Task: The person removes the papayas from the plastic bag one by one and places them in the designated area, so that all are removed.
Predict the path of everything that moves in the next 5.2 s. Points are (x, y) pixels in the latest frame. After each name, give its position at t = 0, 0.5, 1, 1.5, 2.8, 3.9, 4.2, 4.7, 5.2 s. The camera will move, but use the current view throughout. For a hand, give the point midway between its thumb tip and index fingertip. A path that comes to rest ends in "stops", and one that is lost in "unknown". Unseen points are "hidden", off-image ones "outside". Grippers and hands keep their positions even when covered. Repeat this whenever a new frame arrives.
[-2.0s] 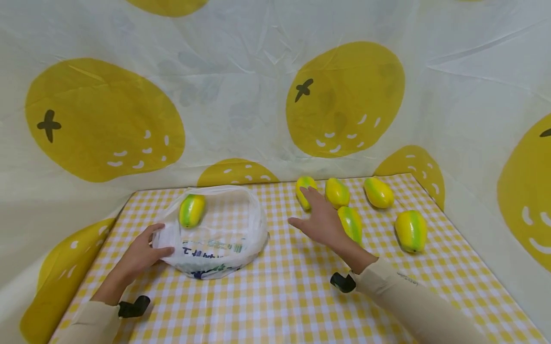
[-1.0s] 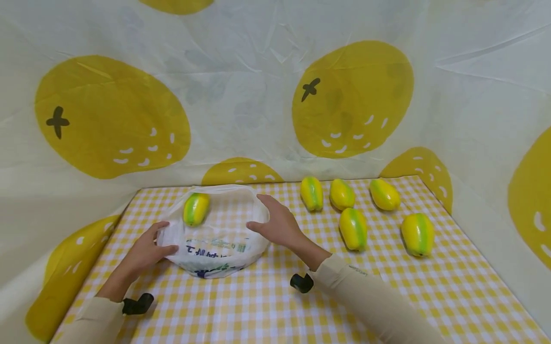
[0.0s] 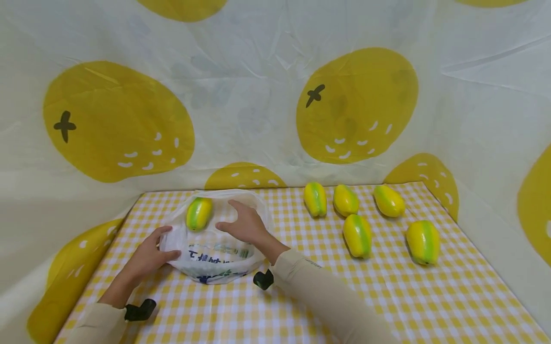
yellow papaya with green stripe: (199, 213) (199, 213) (199, 213) (198, 212) (203, 211) (217, 213) (221, 212) (229, 211) (242, 210)
right hand: (227, 212) (217, 209) (207, 211) (202, 211) (206, 210) (221, 208) (224, 208) (234, 206) (245, 207)

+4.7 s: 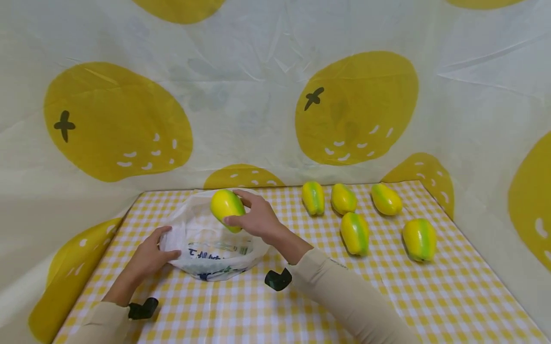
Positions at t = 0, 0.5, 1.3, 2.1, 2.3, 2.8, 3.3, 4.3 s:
yellow papaya with green stripe: (228, 209) (240, 209) (257, 209) (277, 209) (282, 209) (291, 209) (301, 212) (315, 217)
right hand: (232, 205) (244, 205) (262, 204) (283, 204) (287, 204) (297, 206) (309, 207) (324, 215)

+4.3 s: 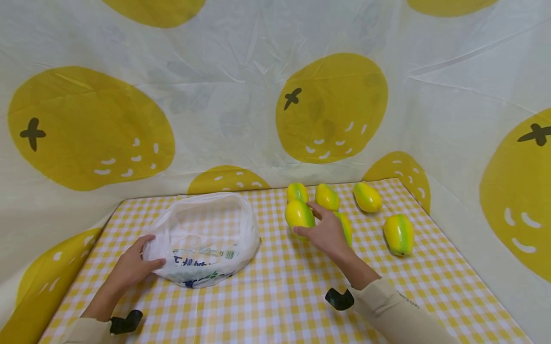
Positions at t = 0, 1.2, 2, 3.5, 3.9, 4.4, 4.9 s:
yellow papaya with green stripe: (300, 218) (304, 225) (304, 228) (305, 231) stops
right hand: (308, 215) (311, 224) (311, 226) (312, 229) (311, 229) stops

